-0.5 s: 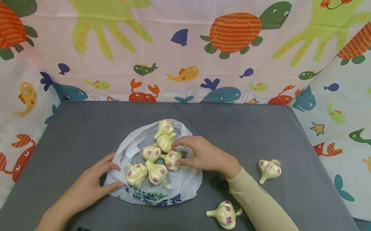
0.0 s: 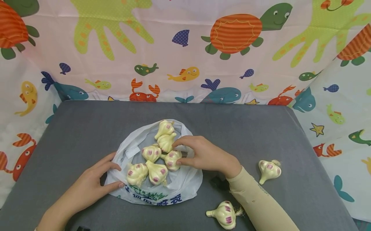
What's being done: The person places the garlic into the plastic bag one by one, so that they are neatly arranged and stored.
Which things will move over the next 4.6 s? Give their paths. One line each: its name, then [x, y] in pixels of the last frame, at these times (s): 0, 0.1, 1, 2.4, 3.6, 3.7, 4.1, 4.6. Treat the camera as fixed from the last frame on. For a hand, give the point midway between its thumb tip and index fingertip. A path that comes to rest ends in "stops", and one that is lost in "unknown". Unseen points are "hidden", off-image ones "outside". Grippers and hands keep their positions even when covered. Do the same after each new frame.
right hand: [177, 155] [177, 155] [189, 149] [216, 149] [244, 153] [246, 153] [254, 157] [261, 160]

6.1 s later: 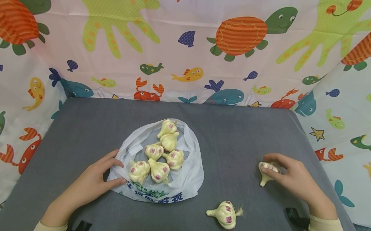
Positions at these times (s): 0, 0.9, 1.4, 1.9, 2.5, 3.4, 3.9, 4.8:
garlic bulb with purple marks: [268, 171] [258, 160] [245, 152] [230, 146] [215, 141] [197, 139] [189, 140] [183, 145]
right hand: [262, 163] [251, 154] [240, 148] [226, 144] [211, 140] [192, 137] [185, 138] [178, 139]

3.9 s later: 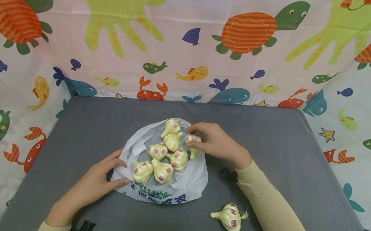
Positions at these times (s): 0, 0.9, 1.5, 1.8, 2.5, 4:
garlic bulb with purple marks: [194, 142] [187, 146] stops
right hand: [189, 139] [182, 140] [180, 140] [181, 140] [183, 141] [214, 152]

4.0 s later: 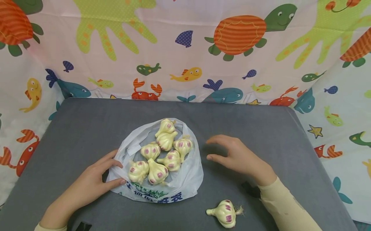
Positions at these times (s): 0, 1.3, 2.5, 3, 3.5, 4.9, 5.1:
garlic bulb with purple marks: [225, 213] [225, 213] [225, 215] [225, 209] [225, 207] [231, 174] [229, 171]
right hand: [208, 151] [222, 179] [222, 210] [220, 210] [221, 210] [227, 178] [227, 174]

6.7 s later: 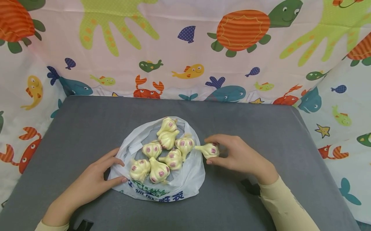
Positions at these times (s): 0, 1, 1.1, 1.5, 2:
garlic bulb with purple marks: [210, 151] [197, 146] [195, 146] [190, 147] [185, 149]
right hand: [207, 153] [194, 147] [192, 147] [186, 147] [181, 149]

